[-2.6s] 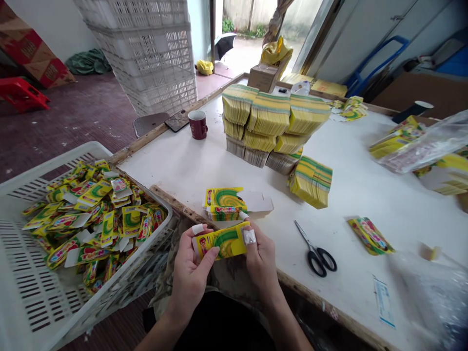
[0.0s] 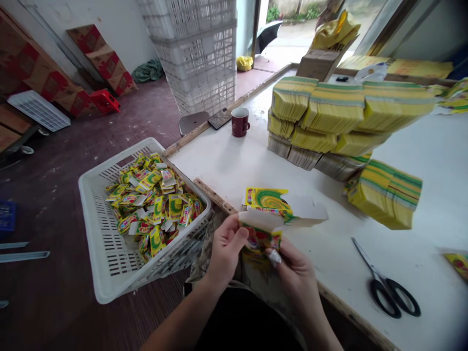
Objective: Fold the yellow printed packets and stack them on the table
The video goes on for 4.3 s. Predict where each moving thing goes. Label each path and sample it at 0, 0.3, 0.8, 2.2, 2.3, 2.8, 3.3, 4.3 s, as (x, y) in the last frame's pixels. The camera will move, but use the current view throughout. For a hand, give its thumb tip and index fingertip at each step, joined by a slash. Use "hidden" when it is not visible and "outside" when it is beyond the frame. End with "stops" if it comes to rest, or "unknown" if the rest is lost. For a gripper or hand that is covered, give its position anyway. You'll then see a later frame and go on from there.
yellow printed packet: (260, 237) (262, 240) (258, 303) (271, 241) (262, 243) (261, 245) (265, 237) hidden
left hand: (247, 227)/(251, 223) (242, 237)/(239, 203) outside/(285, 287) (265, 251)/(252, 227) (258, 242)/(247, 226) (260, 237)/(248, 219) (260, 235)/(247, 218) unknown
right hand: (264, 249)/(258, 246) (292, 258)/(271, 248) (314, 287)/(279, 273) (293, 253)/(302, 226) (284, 256)/(290, 230) (281, 263)/(272, 250) (282, 244)/(292, 217) (294, 215)/(285, 195)

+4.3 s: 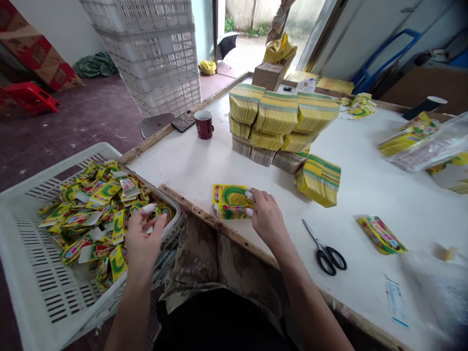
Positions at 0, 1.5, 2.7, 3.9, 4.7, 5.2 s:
yellow printed packet: (233, 196) (237, 256) (224, 247) (230, 242) (233, 237) (232, 239)
right hand: (254, 209)/(246, 192) (242, 243)/(239, 221) (247, 257)/(231, 241) (243, 249)/(250, 222) (245, 238)/(241, 227) (242, 236)/(250, 210)

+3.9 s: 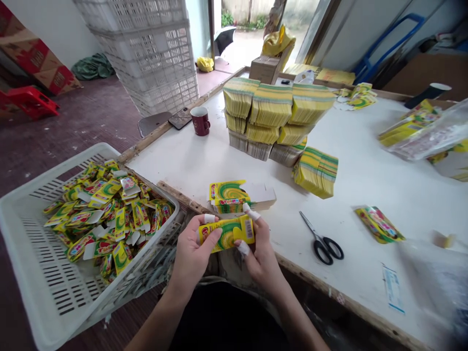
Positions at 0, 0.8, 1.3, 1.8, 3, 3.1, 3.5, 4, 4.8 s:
yellow printed packet: (230, 192) (230, 192) (230, 192) (230, 192) (227, 193) (229, 191) (193, 224) (214, 228) (230, 240)
left hand: (222, 228)/(215, 222) (223, 236)/(222, 228) (222, 229)/(218, 222) (221, 233)/(217, 226) (152, 209)/(136, 205) (165, 210)/(154, 205) (170, 230)/(202, 207) (201, 220)/(205, 215) (231, 253)/(227, 224)
right hand: (239, 239)/(246, 214) (241, 228)/(238, 218) (238, 227)/(247, 202) (251, 225)/(242, 214) (251, 202)/(243, 185) (250, 202)/(243, 184) (212, 244)/(217, 212) (232, 235)/(227, 233) (236, 228)/(224, 222)

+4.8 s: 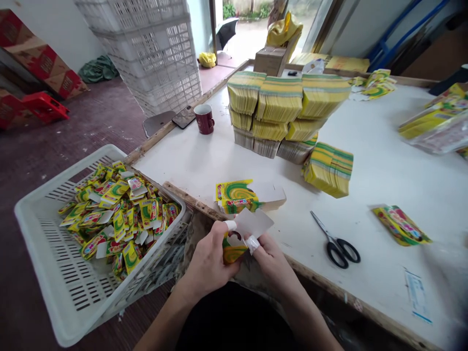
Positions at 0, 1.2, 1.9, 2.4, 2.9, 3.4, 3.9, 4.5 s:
yellow printed packet: (238, 244) (228, 233) (234, 234) (185, 215) hidden hidden hidden hidden
yellow printed packet: (237, 192) (237, 192) (237, 192) (237, 192) (237, 190) (190, 235) (223, 243) (245, 249)
left hand: (239, 256)/(234, 226) (225, 233)/(215, 217) (229, 232)/(219, 217) (174, 219)/(160, 209) (174, 214)/(163, 205) (169, 237)/(201, 221) (188, 243)/(205, 216) (244, 266)/(241, 227)
right hand: (243, 232)/(231, 225) (247, 242)/(239, 231) (252, 232)/(256, 209) (258, 226)/(255, 206) (261, 202)/(250, 185) (207, 270)/(213, 227) (257, 244)/(239, 245) (249, 237)/(237, 220)

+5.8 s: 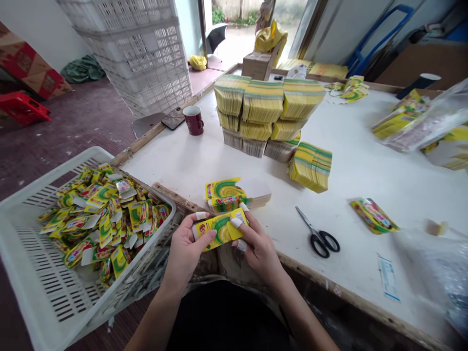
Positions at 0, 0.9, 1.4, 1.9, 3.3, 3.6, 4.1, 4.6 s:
yellow printed packet: (221, 228) (224, 233) (211, 228) hidden (125, 249) stops
yellow printed packet: (226, 190) (226, 190) (226, 190) (226, 189) (229, 230) (231, 245) (226, 237) (215, 233)
left hand: (216, 228)/(207, 215) (218, 231)/(211, 221) (194, 225)/(188, 218) unknown
right hand: (235, 238)/(232, 218) (241, 234)/(248, 205) (242, 222)/(234, 211) (249, 200)/(240, 183) (240, 233)/(252, 203) (232, 230)/(222, 219) (240, 239)/(232, 215) (238, 242)/(223, 226)

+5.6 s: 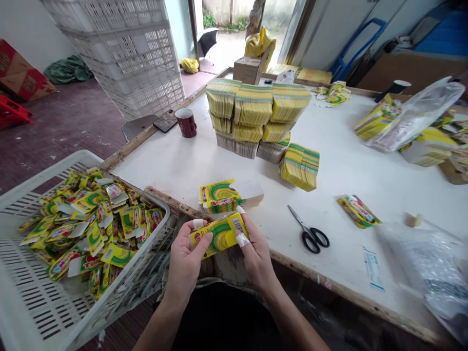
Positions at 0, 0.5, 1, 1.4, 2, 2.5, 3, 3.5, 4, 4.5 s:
yellow printed packet: (219, 235) (208, 232) hidden hidden hidden hidden hidden hidden hidden hidden
yellow printed packet: (221, 192) (221, 192) (219, 192) (187, 230) (206, 228) (219, 246) (221, 242) (217, 244) (211, 235) (215, 233)
left hand: (211, 232)/(203, 223) (198, 227)/(191, 219) (146, 217)/(131, 214) (166, 236)/(194, 216) (189, 225)/(194, 216) (222, 277)/(221, 230) (226, 254)/(214, 226) (225, 243)/(209, 214) (205, 230)/(195, 214) (208, 227)/(198, 214)
right hand: (237, 230)/(234, 208) (225, 228)/(225, 205) (242, 202)/(233, 185) (213, 243)/(211, 215) (228, 234)/(217, 232) (224, 257)/(217, 259) (229, 232)/(217, 224) (227, 244)/(214, 222) (227, 244)/(219, 229) (226, 245)/(227, 216)

